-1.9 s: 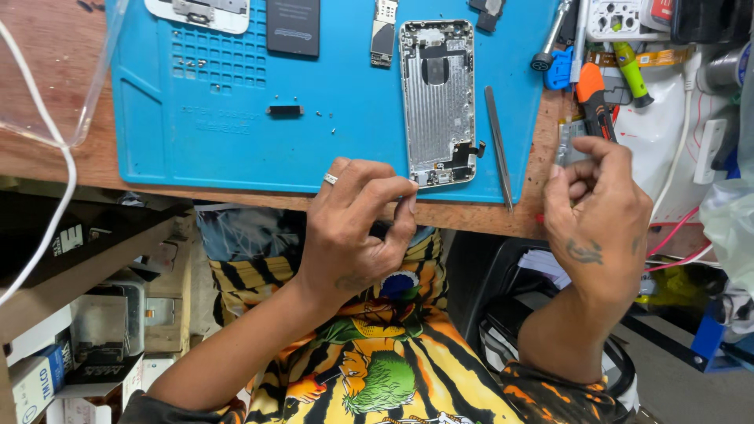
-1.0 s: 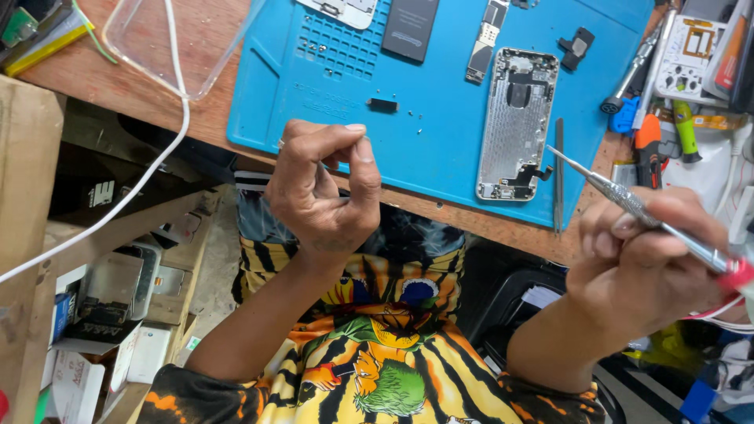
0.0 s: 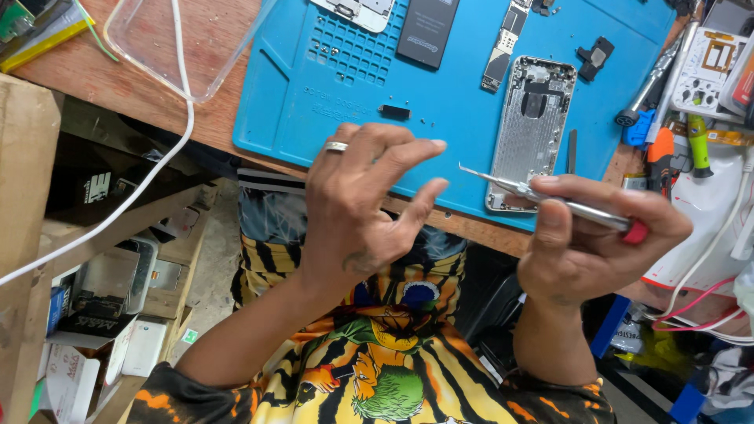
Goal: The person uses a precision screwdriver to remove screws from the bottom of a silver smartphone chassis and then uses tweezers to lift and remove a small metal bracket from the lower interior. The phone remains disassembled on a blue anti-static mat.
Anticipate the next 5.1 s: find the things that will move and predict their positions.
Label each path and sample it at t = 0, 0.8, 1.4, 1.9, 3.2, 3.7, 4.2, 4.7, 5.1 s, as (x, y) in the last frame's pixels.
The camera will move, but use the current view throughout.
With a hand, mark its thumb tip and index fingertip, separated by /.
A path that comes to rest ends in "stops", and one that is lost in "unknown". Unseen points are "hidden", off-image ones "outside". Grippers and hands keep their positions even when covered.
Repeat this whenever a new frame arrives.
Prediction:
silver precision screwdriver with red cap: (554, 203) (563, 221) (604, 258) (602, 255) (577, 235) (569, 239) (570, 242) (572, 234) (568, 242)
left hand: (436, 180)/(431, 147) (461, 208)/(460, 201) (492, 230)/(500, 216) (493, 228)/(505, 191) (494, 216)/(498, 200) stops
right hand: (557, 205)/(619, 203) (570, 221)/(626, 206) (578, 262)/(678, 260) (572, 241)/(657, 249) (564, 222)/(616, 210) (551, 228)/(607, 211) (549, 223)/(593, 218) (553, 225)/(597, 216) (540, 230)/(601, 222)

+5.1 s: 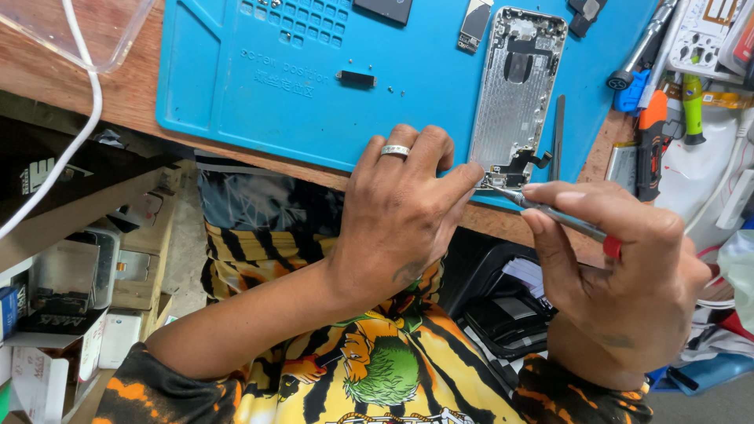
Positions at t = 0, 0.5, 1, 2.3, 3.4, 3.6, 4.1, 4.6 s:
silver precision screwdriver with red cap: (554, 216) (555, 212) (607, 197) (498, 138) (561, 217) (565, 217) (561, 214) (560, 214)
left hand: (470, 191)/(473, 170) (472, 185)/(475, 167) (345, 166)/(341, 159) (323, 123)/(315, 106) (437, 179)/(436, 167) (444, 191)/(441, 158) (436, 180)/(432, 173) (437, 183)/(435, 171)
right hand: (522, 203)/(591, 190) (527, 208)/(596, 199) (573, 191)/(684, 197) (476, 141)/(551, 132) (537, 205)/(627, 220) (541, 208)/(635, 220) (537, 206)/(625, 217) (545, 214)/(628, 214)

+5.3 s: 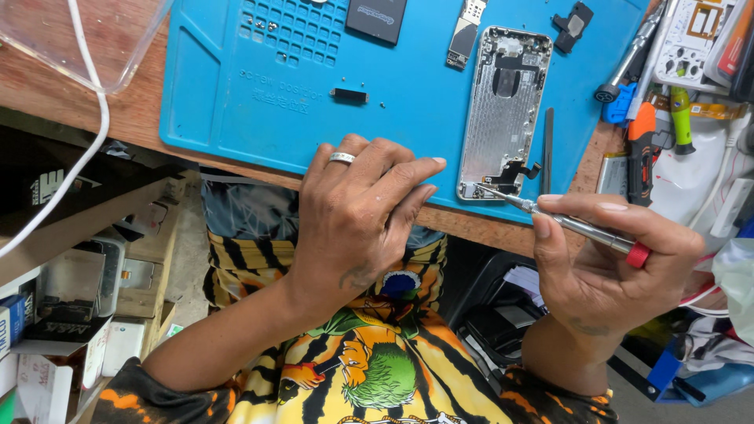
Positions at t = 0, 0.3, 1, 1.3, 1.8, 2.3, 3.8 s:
silver precision screwdriver with red cap: (563, 221) (560, 220) (564, 208) (562, 208) (557, 206) (560, 208) (533, 228)
left hand: (431, 191)/(438, 166) (431, 193)/(436, 167) (432, 190)/(436, 167) (435, 189)/(440, 167) (436, 186)/(441, 167) (436, 189)/(440, 167) (463, 212)/(464, 186)
right hand: (540, 214)/(613, 217) (539, 216)/(610, 213) (573, 204)/(614, 209) (568, 203)/(605, 208) (565, 200)/(602, 204) (563, 200)/(606, 207) (525, 204)/(548, 196)

